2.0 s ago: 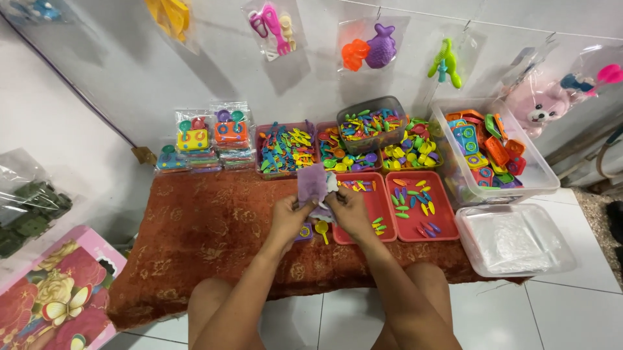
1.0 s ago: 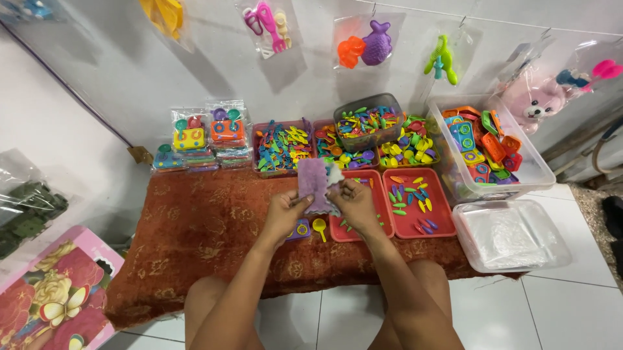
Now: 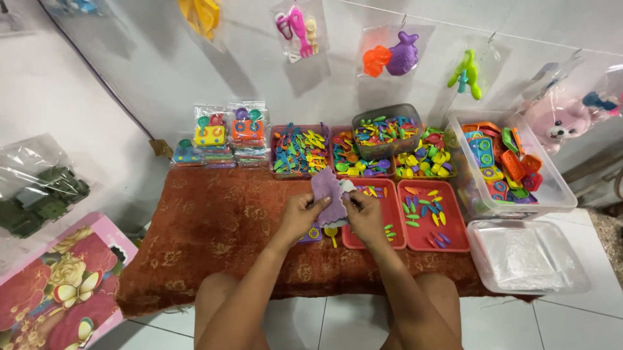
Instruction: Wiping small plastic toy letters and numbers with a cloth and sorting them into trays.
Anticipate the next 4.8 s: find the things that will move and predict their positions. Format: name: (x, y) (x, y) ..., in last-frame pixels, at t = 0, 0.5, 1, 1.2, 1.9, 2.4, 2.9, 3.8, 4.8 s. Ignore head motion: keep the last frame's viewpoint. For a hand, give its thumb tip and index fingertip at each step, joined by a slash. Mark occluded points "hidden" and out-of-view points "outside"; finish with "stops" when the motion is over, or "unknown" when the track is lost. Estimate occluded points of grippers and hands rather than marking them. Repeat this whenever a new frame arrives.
purple and white cloth: (330, 197) (327, 199) (330, 207) (327, 209) (326, 209) (330, 203) (329, 204) (330, 203) (331, 198)
left hand: (332, 199)/(324, 211) (325, 190)/(322, 190) (328, 201)/(326, 192) (328, 198)/(322, 189) (328, 202)/(321, 190) (327, 196)/(323, 192) (327, 197)/(323, 192) (326, 196)/(326, 194) (329, 202)/(321, 193)
right hand: (343, 201)/(342, 202) (350, 186)/(346, 201) (342, 196)/(345, 196) (335, 200)/(340, 197) (335, 203)/(337, 197) (345, 194)/(345, 197) (338, 197)/(341, 189) (344, 197)/(346, 192) (347, 203)/(346, 199)

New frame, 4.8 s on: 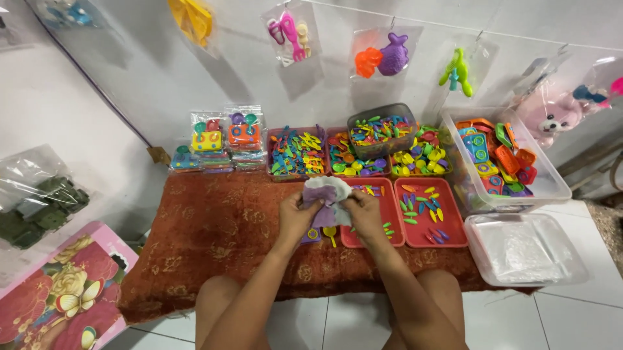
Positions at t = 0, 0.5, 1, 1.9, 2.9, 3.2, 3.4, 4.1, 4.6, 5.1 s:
purple and white cloth: (327, 198) (325, 199) (328, 205) (332, 198) (319, 206) (321, 207) (316, 203) (287, 191) (331, 205) (315, 212)
small blue plastic toy piece: hidden hidden hidden hidden (335, 205) (338, 207) (337, 199) (300, 229) hidden hidden
left hand: (325, 202)/(317, 194) (321, 202)/(316, 196) (322, 208)/(323, 204) (327, 209)/(324, 201) (316, 198)/(322, 202) (319, 200)/(321, 207) (312, 193)/(323, 203) (268, 186)/(278, 182) (315, 203)/(326, 207) (302, 200)/(316, 204)
right hand: (343, 203)/(342, 199) (345, 201)/(347, 197) (332, 209)/(333, 198) (340, 203)/(337, 196) (331, 209)/(328, 195) (334, 210)/(336, 201) (336, 206)/(344, 193) (326, 212)/(332, 207) (326, 216)/(339, 209) (393, 202)/(395, 228)

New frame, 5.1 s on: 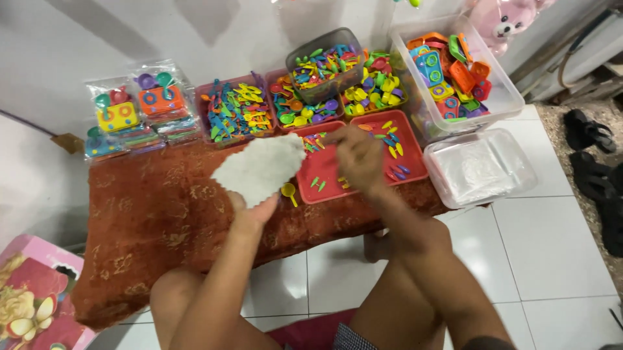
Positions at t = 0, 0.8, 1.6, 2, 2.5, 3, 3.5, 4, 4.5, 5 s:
purple and white cloth: (260, 169) (241, 168) (240, 173) (262, 183) (255, 187) (260, 182) stops
small green plastic toy piece: (363, 152) (363, 152) hidden hidden (256, 185) (255, 195) (253, 186) (253, 185) stops
small green plastic toy piece: (364, 160) (364, 160) hidden hidden (253, 191) (256, 201) (254, 194) stops
left hand: (242, 159)/(259, 160) (224, 162)/(245, 158) (207, 168)/(234, 157) (212, 167)/(249, 156) (244, 173)/(251, 174) (245, 176)/(253, 178) (240, 174)/(252, 177) (241, 170)/(255, 171) (236, 168)/(246, 176) (237, 171)/(249, 175)
right hand: (336, 143)/(343, 171) (373, 147)/(369, 144) (363, 152)/(366, 150) (322, 148)/(327, 145) (267, 186)/(258, 181) (265, 196)/(259, 197) (263, 186)/(258, 188) (269, 181)/(262, 181) (263, 186)/(257, 187) (264, 185)/(258, 184)

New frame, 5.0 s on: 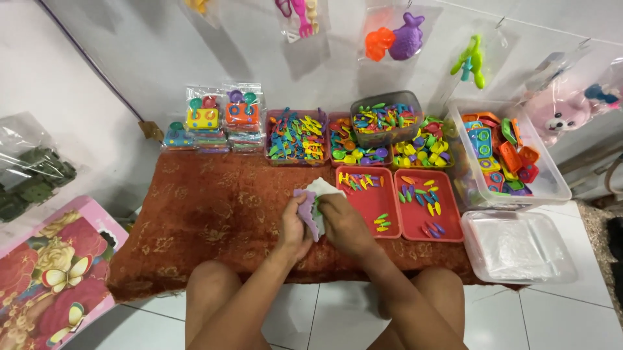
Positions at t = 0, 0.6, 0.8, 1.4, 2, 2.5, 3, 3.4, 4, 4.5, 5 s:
purple and white cloth: (314, 205) (315, 204) (315, 201) (315, 201) (318, 199) (321, 204) (321, 200) (316, 200) (303, 197) (308, 197) (310, 198)
small green plastic toy piece: (317, 203) (318, 202) hidden hidden hidden (312, 199) (308, 197) (304, 194) (299, 191) hidden hidden
left hand: (301, 191)/(309, 197) (302, 187)/(311, 196) (299, 186)/(308, 194) (300, 181)/(312, 187) (308, 184)/(318, 182) (295, 182)/(313, 183) (303, 178)/(318, 187) (300, 176)/(316, 181) (280, 176)/(296, 176) (288, 179)/(305, 185) (291, 178)/(312, 183)
right hand: (322, 209)/(317, 207) (326, 205)/(321, 206) (319, 211)/(313, 211) (316, 210)/(310, 211) (325, 205)/(318, 205) (341, 195)/(350, 181) (323, 215)/(323, 204) (316, 211)/(316, 206) (313, 220)/(314, 219) (316, 218)/(305, 207) (307, 211)/(307, 209)

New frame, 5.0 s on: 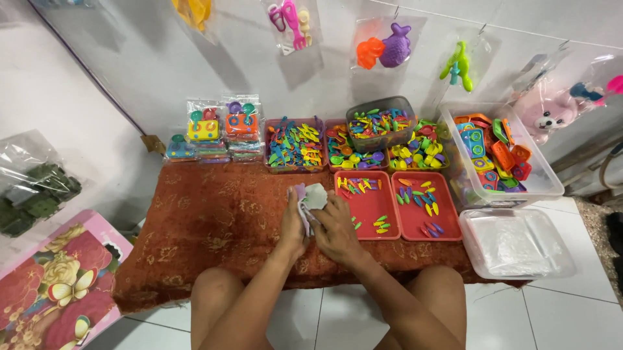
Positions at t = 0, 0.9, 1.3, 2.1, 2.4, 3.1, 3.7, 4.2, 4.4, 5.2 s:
purple and white cloth: (310, 204) (308, 208) (313, 208) (308, 201) (309, 200) (312, 199) (306, 206) (296, 205) (281, 202) (313, 203)
small green plastic toy piece: hidden hidden (320, 208) hidden hidden hidden hidden (298, 219) (313, 218) hidden
left hand: (291, 185)/(311, 190) (301, 189)/(318, 204) (294, 188)/(313, 200) (293, 187)/(301, 187) (291, 188)/(307, 189) (295, 193)/(312, 190) (290, 194)/(303, 195) (278, 195)/(288, 196) (266, 193)/(274, 194) (355, 212)/(340, 190)
right hand: (307, 217)/(307, 215) (308, 212)/(312, 215) (318, 206)/(316, 206) (306, 219)/(302, 199) (312, 214)/(308, 194) (313, 219)/(310, 197) (311, 224)/(302, 206) (303, 229)/(297, 219) (318, 227)/(312, 214) (331, 199)/(335, 201)

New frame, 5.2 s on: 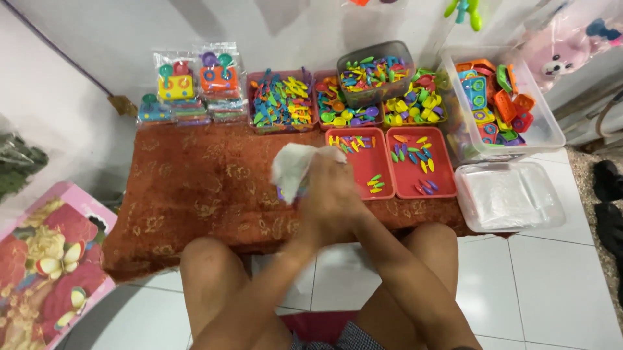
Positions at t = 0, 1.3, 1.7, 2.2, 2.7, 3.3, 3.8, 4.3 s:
purple and white cloth: (296, 167) (279, 203) (278, 211) (277, 208) (311, 168) (295, 177) (267, 172) (255, 169)
left hand: (341, 175)/(324, 151) outside/(476, 346) outside/(490, 344) (486, 348)/(480, 346) (328, 205)/(333, 206) (262, 174)/(285, 161) (220, 164)/(249, 146) (191, 168)/(239, 132)
right hand: (315, 162)/(320, 164) (288, 197)/(283, 192) (287, 204)/(280, 195) (291, 206)/(283, 197) (383, 156)/(333, 149) (311, 177)/(319, 176) (368, 204)/(367, 150) (345, 197)/(337, 184)

